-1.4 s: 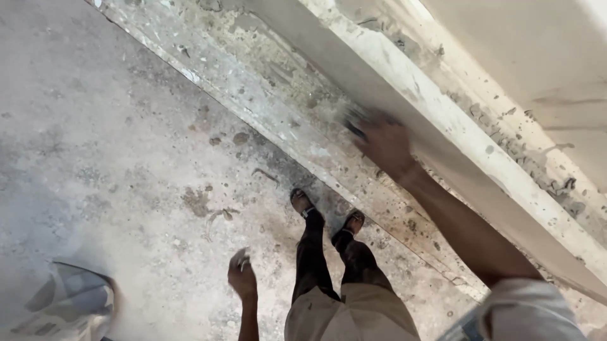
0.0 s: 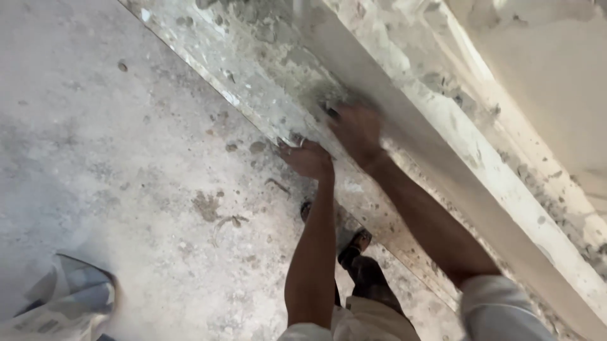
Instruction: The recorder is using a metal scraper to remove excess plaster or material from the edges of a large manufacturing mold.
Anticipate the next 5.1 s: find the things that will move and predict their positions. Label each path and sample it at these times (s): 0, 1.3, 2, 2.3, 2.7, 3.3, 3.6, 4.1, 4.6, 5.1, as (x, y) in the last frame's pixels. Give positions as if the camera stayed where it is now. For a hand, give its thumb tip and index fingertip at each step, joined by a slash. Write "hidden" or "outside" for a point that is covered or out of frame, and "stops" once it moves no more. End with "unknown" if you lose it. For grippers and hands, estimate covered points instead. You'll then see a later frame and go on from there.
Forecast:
dark notched metal scraper: (330, 107) (282, 53) (339, 126) (412, 206) (472, 270) (545, 338) (524, 322) outside (477, 296) outside
left hand: (298, 142)/(280, 145) (299, 139)/(278, 144) (288, 138)/(273, 149) (274, 134)/(261, 135) (359, 172)/(337, 156) (439, 190)/(424, 171) (429, 181)/(410, 159) (432, 167)/(417, 150) (466, 287)/(458, 284) (514, 298)/(524, 300)
right hand: (331, 122)/(337, 116) (280, 74)/(288, 62) (339, 148)/(347, 129) (395, 221)/(403, 203) (457, 273)/(474, 268) outside (529, 314)/(534, 314) outside (478, 323)/(476, 308) outside

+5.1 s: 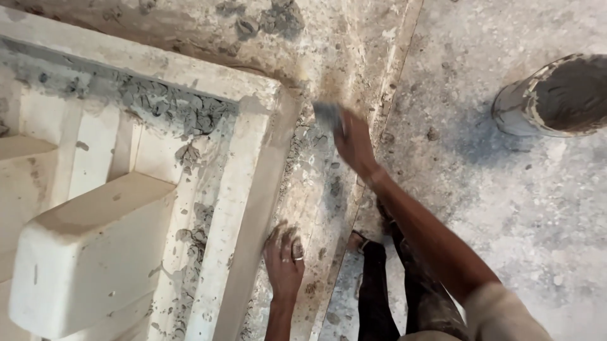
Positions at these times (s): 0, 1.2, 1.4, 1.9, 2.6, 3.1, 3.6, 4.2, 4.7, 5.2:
dark notched metal scraper: (328, 116) (293, 184) (302, 138) (301, 153) (294, 189) (289, 206) (286, 195) (284, 243) (285, 234) (292, 176)
left hand: (297, 240)/(293, 229) (290, 244)/(283, 233) (291, 245)/(282, 233) (273, 281)/(267, 270) (275, 318)/(267, 306) (273, 324)/(265, 312) (272, 323)/(265, 311) (272, 324)/(266, 311) (277, 318)/(267, 306) (273, 323)/(264, 312)
right hand: (335, 119)/(324, 109) (302, 178)/(296, 182) (309, 154)/(311, 151) (306, 172)/(308, 179) (294, 201)/(298, 205) (306, 198)/(294, 209) (296, 204)/(299, 211) (285, 255)/(292, 256) (284, 241)/(284, 237) (289, 198)/(292, 203)

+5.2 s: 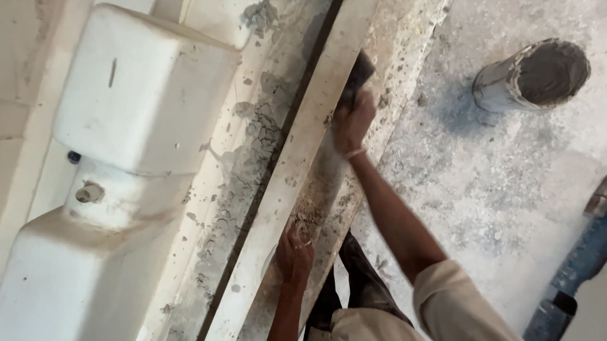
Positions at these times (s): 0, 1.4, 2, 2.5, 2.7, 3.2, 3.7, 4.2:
dark notched metal scraper: (358, 76) (301, 216) (280, 267) (273, 296) (324, 158) (324, 168) (318, 198) (313, 206)
left hand: (303, 236)/(293, 226) (293, 274)/(289, 264) (268, 323)/(262, 313) stops
right hand: (347, 101)/(348, 107) (313, 220)/(300, 209) (301, 260)/(291, 253) (280, 280)/(272, 282) (321, 186)/(320, 190) (319, 190)/(324, 191) (319, 213)/(313, 216) (307, 224)/(317, 213)

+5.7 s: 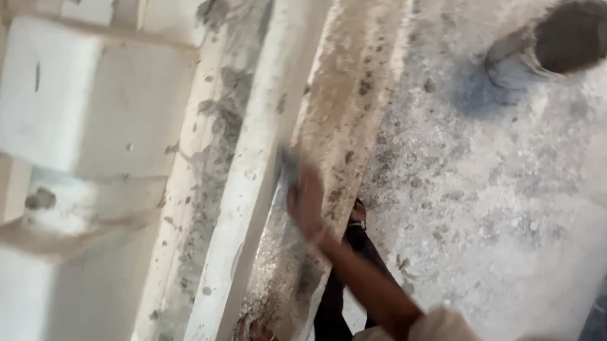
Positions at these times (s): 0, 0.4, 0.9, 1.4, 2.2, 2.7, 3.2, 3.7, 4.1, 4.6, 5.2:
dark notched metal scraper: (288, 166) (308, 163) (256, 323) (265, 291) (262, 291) (268, 332) outside outside outside outside outside
left hand: (259, 320)/(251, 309) outside/(255, 332) outside outside outside outside outside outside outside outside outside
right hand: (294, 182)/(300, 171) (311, 189)/(312, 191) (263, 328)/(263, 335) (264, 310)/(260, 315) (258, 314)/(270, 313) outside outside outside outside outside outside

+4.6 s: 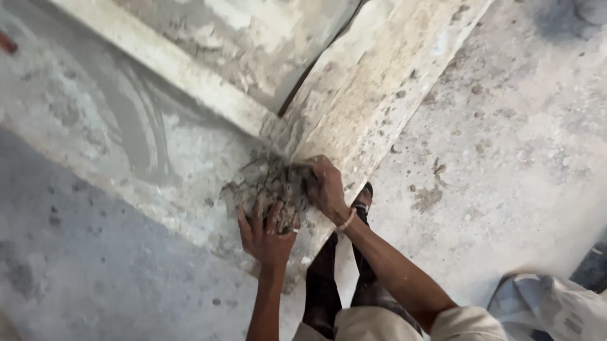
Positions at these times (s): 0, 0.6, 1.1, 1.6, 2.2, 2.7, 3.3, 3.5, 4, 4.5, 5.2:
dark notched metal scraper: (303, 171) (307, 191) (271, 238) (378, 120) (352, 115) (357, 115) (354, 159) (352, 188) (334, 172) (322, 180) (331, 180)
pile of grey plaster scrapings: (268, 188) (269, 197) (271, 198) (271, 198) (268, 198) (275, 190) (273, 193) (281, 189) (278, 187) (275, 188) (273, 185)
left hand: (294, 211)/(280, 203) (298, 226)/(272, 210) (250, 252)/(244, 238) (220, 234)/(216, 225) (258, 204)/(241, 190) (241, 194)/(229, 182) (241, 195)/(227, 181) (244, 191)/(230, 180) (246, 191)/(227, 180) (244, 190)/(229, 177) (241, 190)/(227, 179)
right hand: (315, 158)/(308, 160) (305, 203)/(301, 185) (271, 254)/(261, 248) (364, 127)/(361, 134) (325, 136)/(327, 132) (335, 146)/(334, 146) (359, 191)/(352, 184) (370, 203)/(359, 196) (347, 186)/(345, 167) (337, 190)/(332, 179) (335, 194)/(327, 184)

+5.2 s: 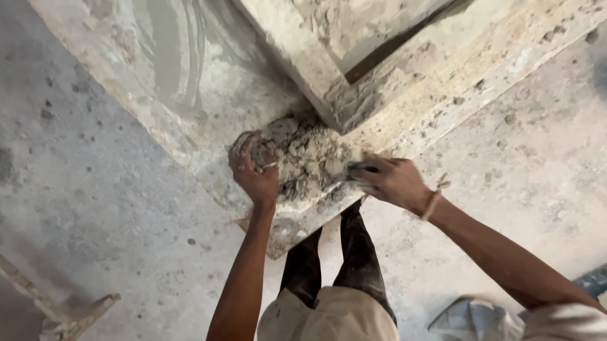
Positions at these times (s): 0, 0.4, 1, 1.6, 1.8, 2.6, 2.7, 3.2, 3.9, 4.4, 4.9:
dark notched metal scraper: (357, 170) (338, 175) (402, 247) (421, 217) (423, 221) (423, 201) (416, 163) (336, 166) (383, 166) (353, 185) (520, 6)
pile of grey plaster scrapings: (303, 159) (299, 161) (358, 226) hidden hidden hidden hidden hidden hidden hidden hidden
small clump of grey plaster: hidden hidden (310, 146) (310, 146) (300, 135) (277, 200) (276, 200) (266, 182) (250, 153) (271, 138) (280, 127)
left hand: (265, 151)/(255, 136) (262, 150)/(253, 132) (352, 208)/(346, 195) (327, 175)/(319, 170) (297, 125)/(283, 107) (293, 192)/(270, 183) (294, 193)/(271, 187) (370, 214)/(370, 196) (266, 153)/(262, 140) (277, 132)/(271, 121) (279, 130)/(270, 120)
right hand: (356, 186)/(351, 173) (335, 190)/(336, 172) (394, 257)/(403, 241) (410, 227)/(416, 218) (415, 231)/(435, 212) (419, 212)/(427, 209) (417, 179)/(422, 174) (347, 176)/(340, 166) (395, 172)/(384, 173) (361, 195)/(353, 189) (519, 29)/(522, 19)

